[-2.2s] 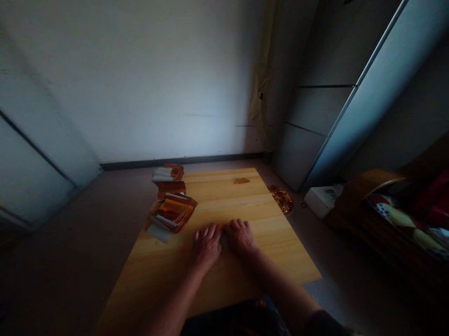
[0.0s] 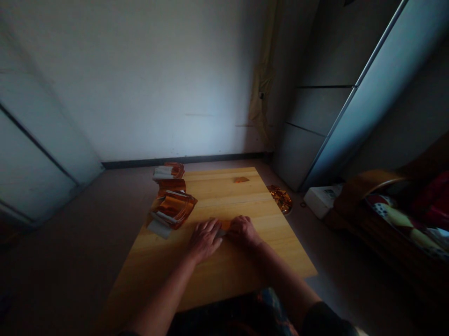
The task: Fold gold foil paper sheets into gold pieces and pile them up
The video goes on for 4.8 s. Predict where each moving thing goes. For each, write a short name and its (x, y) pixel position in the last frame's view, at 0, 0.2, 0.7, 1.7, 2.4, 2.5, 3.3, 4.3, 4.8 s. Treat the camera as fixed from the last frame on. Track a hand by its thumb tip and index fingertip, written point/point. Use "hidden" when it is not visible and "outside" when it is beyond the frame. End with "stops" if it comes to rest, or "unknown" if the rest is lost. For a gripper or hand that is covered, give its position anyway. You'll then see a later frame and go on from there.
left hand: (220, 238)/(222, 224) (219, 231)/(222, 225) (218, 231)/(223, 225) (219, 230)/(222, 225) (217, 234)/(222, 225) (217, 235)/(222, 225) (213, 230)/(220, 223) (215, 237)/(219, 234) (216, 240)/(219, 237)

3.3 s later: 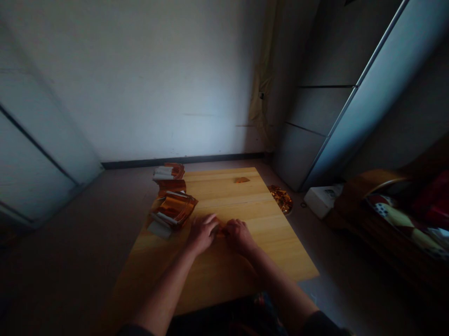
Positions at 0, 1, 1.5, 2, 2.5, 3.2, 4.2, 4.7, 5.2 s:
left hand: (213, 231)/(220, 223) (215, 239)/(219, 235) (216, 241)/(219, 238) (216, 237)/(218, 238) (214, 237)/(218, 239) (211, 242)/(217, 242) (206, 247)/(215, 241) (208, 249)/(218, 240) (213, 249)/(219, 242)

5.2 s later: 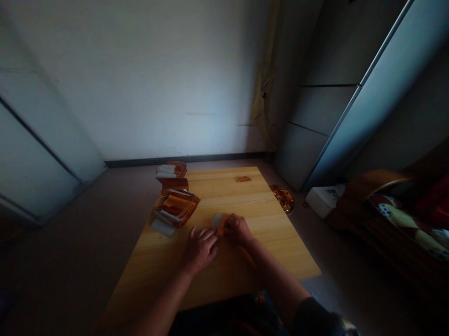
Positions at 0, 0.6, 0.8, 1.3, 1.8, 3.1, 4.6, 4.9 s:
left hand: (215, 247)/(221, 240) (217, 241)/(220, 240) (219, 236)/(219, 239) (208, 230)/(214, 230) (211, 234)/(214, 233) (211, 241)/(217, 237) stops
right hand: (227, 227)/(226, 227) (231, 228)/(226, 227) (227, 226)/(225, 225) (224, 242)/(223, 243) (226, 237)/(227, 239) (224, 226)/(225, 227) (224, 226)/(227, 225) (225, 225)/(228, 223)

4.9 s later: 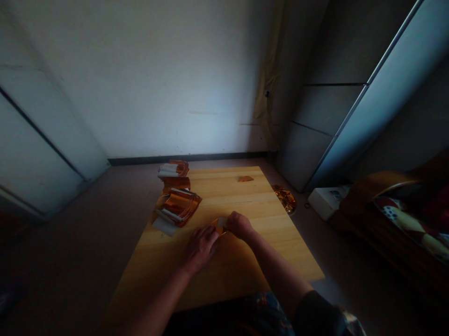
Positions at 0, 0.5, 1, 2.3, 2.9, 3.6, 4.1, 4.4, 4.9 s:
left hand: (213, 243)/(221, 237) (219, 247)/(223, 235) (219, 247)/(223, 236) (210, 234)/(215, 235) (212, 237)/(218, 222) (214, 238)/(215, 235) (212, 237)/(216, 231) (214, 237)/(215, 234) (215, 238)/(218, 237)
right hand: (226, 225)/(229, 223) (226, 225)/(229, 224) (230, 226)/(229, 225) (225, 240)/(225, 237) (222, 237)/(219, 238) (222, 235)/(221, 236) (219, 230)/(221, 228) (216, 231)/(220, 227) (220, 229)/(221, 225)

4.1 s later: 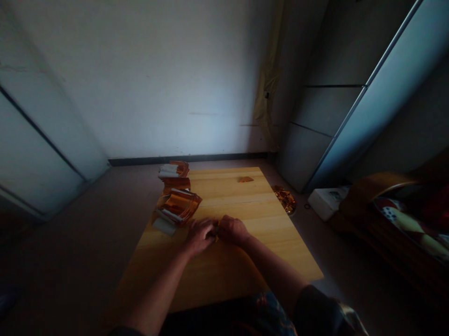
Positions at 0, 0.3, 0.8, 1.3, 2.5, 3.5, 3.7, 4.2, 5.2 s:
gold foil paper sheet: (217, 231) (217, 229) (218, 227) (219, 229) (221, 228) (222, 227) (222, 227) (222, 223) (223, 223)
left hand: (212, 238)/(216, 232) (214, 238)/(215, 234) (215, 238)/(218, 237) (214, 237)/(218, 236) (215, 234)/(218, 225) (215, 234)/(219, 227) (216, 231)/(219, 226) (216, 226)/(217, 227) (215, 219)/(220, 213)
right hand: (219, 230)/(221, 229) (216, 231)/(220, 227) (220, 229)/(221, 226) (222, 231)/(223, 228) (222, 238)/(220, 236) (227, 232)/(229, 232) (226, 233)/(227, 229) (228, 226)/(228, 228) (231, 223)/(230, 226)

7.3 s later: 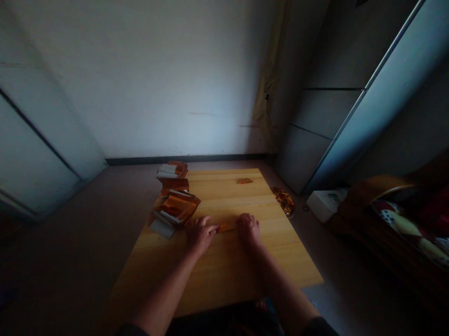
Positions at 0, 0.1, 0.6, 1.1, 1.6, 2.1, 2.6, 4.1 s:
right hand: (242, 223)/(238, 222) (241, 222)/(235, 220) (226, 224)/(225, 226) (221, 229)/(224, 225) (233, 228)/(228, 227) (233, 228)/(227, 227) (233, 231)/(227, 229) (231, 228)/(229, 233)

